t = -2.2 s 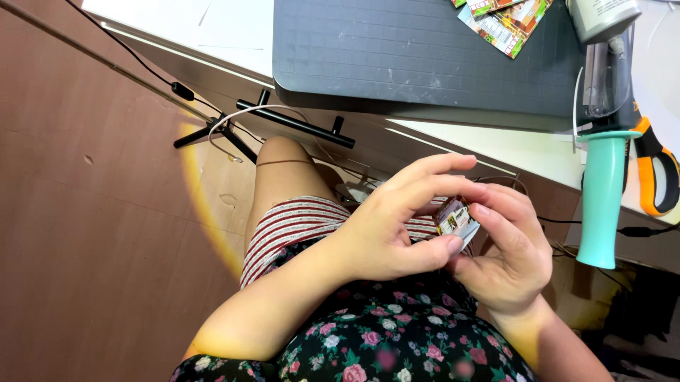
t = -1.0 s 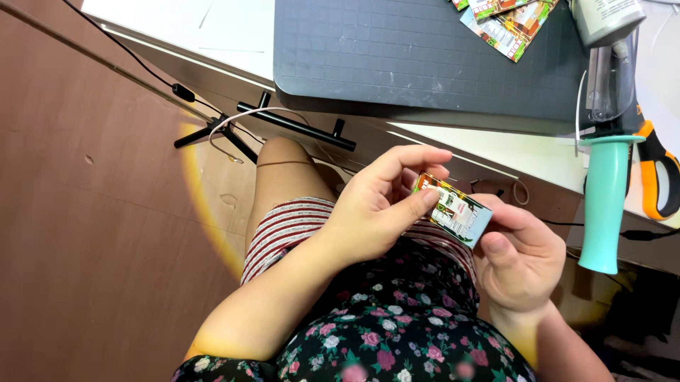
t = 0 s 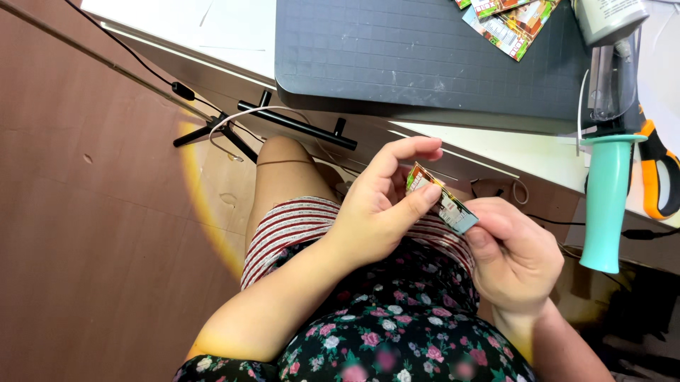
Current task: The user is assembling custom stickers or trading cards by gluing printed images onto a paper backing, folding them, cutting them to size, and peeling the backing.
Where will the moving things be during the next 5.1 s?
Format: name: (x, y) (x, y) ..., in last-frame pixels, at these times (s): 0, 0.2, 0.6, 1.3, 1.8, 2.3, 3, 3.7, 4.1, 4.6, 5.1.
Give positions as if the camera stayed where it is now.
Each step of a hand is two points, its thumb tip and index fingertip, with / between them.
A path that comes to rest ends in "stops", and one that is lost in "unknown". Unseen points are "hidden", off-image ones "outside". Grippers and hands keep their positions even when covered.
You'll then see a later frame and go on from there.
small colorful printed paper packet: (442, 198) (436, 207) (429, 220) (438, 204) (435, 195) (431, 189) (438, 196) (436, 194) (429, 188) (431, 192) (433, 196)
left hand: (435, 191)/(438, 147) (435, 192)/(444, 155) (435, 196)/(445, 161) (432, 186)/(430, 155) (424, 172)/(425, 149) (421, 168)/(419, 144) (428, 178)/(424, 152) (428, 179)/(431, 156) (419, 177)/(412, 149) (429, 189)/(420, 162) (433, 199)/(424, 165)
right hand: (472, 230)/(460, 219) (463, 240)/(454, 226) (453, 250)/(442, 238) (465, 237)/(459, 223) (460, 239)/(463, 221) (451, 229)/(451, 212) (462, 221)/(465, 220) (457, 228)/(461, 222) (460, 238)/(460, 214) (465, 245)/(462, 219) (485, 276)/(460, 216)

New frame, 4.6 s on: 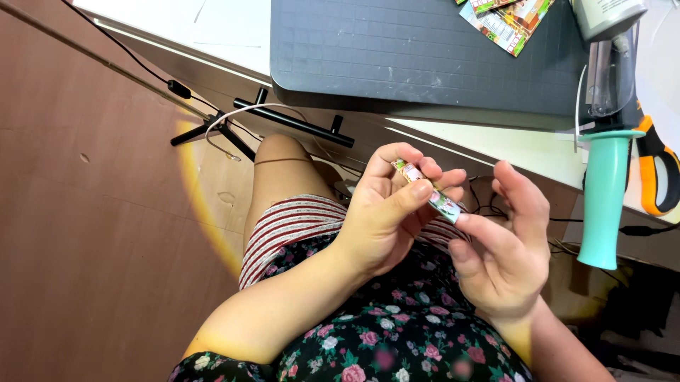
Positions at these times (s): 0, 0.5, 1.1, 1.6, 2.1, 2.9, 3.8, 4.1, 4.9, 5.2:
small colorful printed paper packet: (428, 191) (430, 195) (420, 182) (425, 188) (430, 191) (443, 200) (423, 190) (429, 192) (473, 195) (481, 193)
left hand: (426, 187)/(417, 161) (430, 198)/(421, 164) (420, 182)/(410, 151) (427, 192)/(416, 158) (430, 195)/(415, 159) (443, 206)/(438, 170) (394, 158)/(417, 152) (400, 164)/(420, 157) (435, 198)/(429, 158) (412, 175)/(410, 151)
right hand: (463, 245)/(459, 217) (483, 276)/(457, 215) (421, 280)/(423, 202) (416, 279)/(419, 197) (403, 283)/(408, 213) (406, 264)/(416, 210) (461, 247)/(469, 213) (453, 237)/(468, 212) (478, 207)/(511, 178) (487, 203)/(519, 180)

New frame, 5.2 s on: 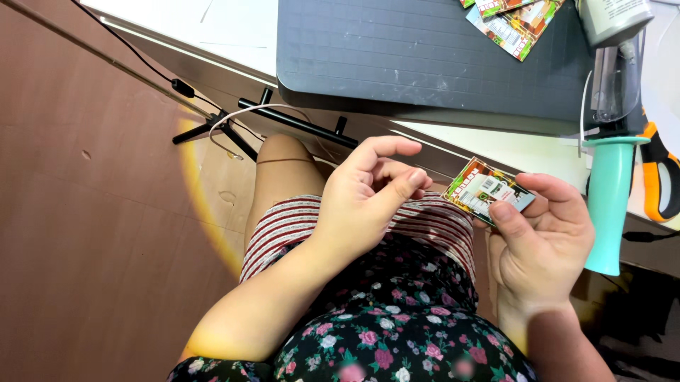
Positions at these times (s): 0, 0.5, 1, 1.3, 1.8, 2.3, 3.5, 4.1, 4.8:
small colorful printed paper packet: (487, 193) (483, 199) (474, 208) (469, 210) (474, 208) (478, 204) (481, 197) (437, 212) hidden
left hand: (419, 175)/(417, 150) (448, 217)/(453, 170) (433, 198)/(432, 202) (427, 195)/(426, 197) (367, 152)/(384, 174) (379, 151)/(401, 163) (390, 158)/(419, 175) (434, 206)/(448, 145) (445, 268)/(493, 206)
right hand: (492, 203)/(524, 181) (489, 210)/(518, 187) (478, 219)/(511, 196) (475, 220)/(506, 197) (483, 219)/(508, 192) (487, 211)/(507, 186) (492, 206)/(520, 181) (473, 219)/(484, 193) (490, 212)/(509, 196)

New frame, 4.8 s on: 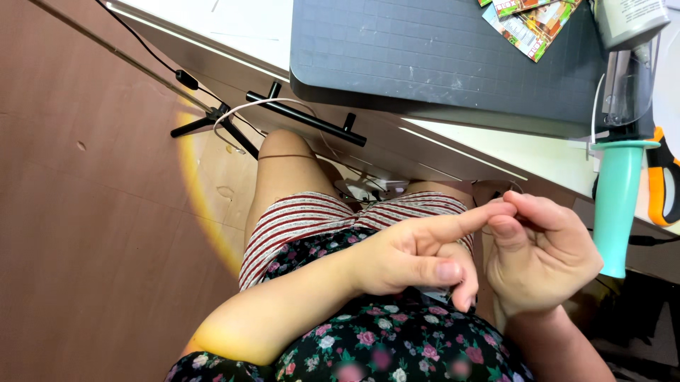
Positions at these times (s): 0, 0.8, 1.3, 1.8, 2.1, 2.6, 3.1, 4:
small colorful printed paper packet: hidden hidden (442, 265) (437, 274) (433, 279) (421, 245) (413, 215) (463, 224)
left hand: (458, 270)/(505, 208) (462, 279)/(507, 210) (477, 306)/(509, 217) (465, 287)/(510, 223) (448, 261)/(506, 220) (407, 190)/(470, 170) (387, 172)/(426, 154) (445, 205)/(451, 168)
right hand: (500, 214)/(519, 199) (517, 214)/(523, 206) (513, 213)/(513, 212) (524, 220)/(527, 227) (519, 223)/(522, 225) (516, 214)/(510, 233) (444, 231)/(461, 230) (448, 256)/(515, 189)

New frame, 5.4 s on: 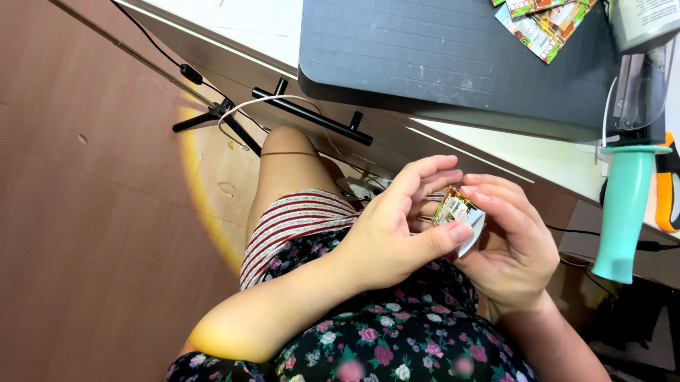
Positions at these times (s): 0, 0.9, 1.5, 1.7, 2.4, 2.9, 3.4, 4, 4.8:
small colorful printed paper packet: (458, 219) (457, 220) (459, 213) (464, 205) (480, 119) (491, 12) (464, 33) (465, 26) (487, 38)
left hand: (462, 232)/(453, 161) (460, 234)/(455, 168) (447, 213)/(448, 162) (441, 204)/(443, 157) (391, 100)/(377, 33) outside (476, 58)/outside (473, 76)/outside (470, 76)/outside
right hand: (447, 236)/(475, 197) (445, 243)/(476, 195) (437, 218)/(462, 187) (436, 223)/(470, 179) (445, 147)/(494, 89) (450, 46)/outside (441, 64)/outside (486, 39)/outside (547, 5)/outside

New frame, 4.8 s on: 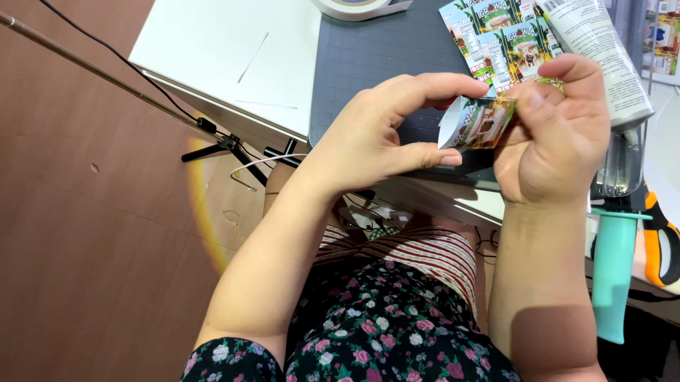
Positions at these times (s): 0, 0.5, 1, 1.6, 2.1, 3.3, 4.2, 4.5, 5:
small colorful printed paper packet: (476, 122) (474, 122) (473, 124) (471, 112) (467, 101) (457, 134) (467, 126) (462, 130) (461, 135)
left hand: (461, 161)/(477, 90) (461, 161)/(475, 90) (461, 165)/(477, 94) (460, 152)/(469, 79) (454, 142)/(459, 65) (471, 159)/(481, 110) (472, 167)/(483, 83) (469, 151)/(483, 101) (463, 149)/(486, 105)
right hand: (528, 92)/(552, 74) (521, 93)/(551, 72) (514, 96)/(560, 65) (508, 109)/(548, 58) (490, 123)/(536, 60) (423, 145)/(449, 79) (432, 143)/(463, 79) (429, 139)/(455, 87) (430, 143)/(454, 80)

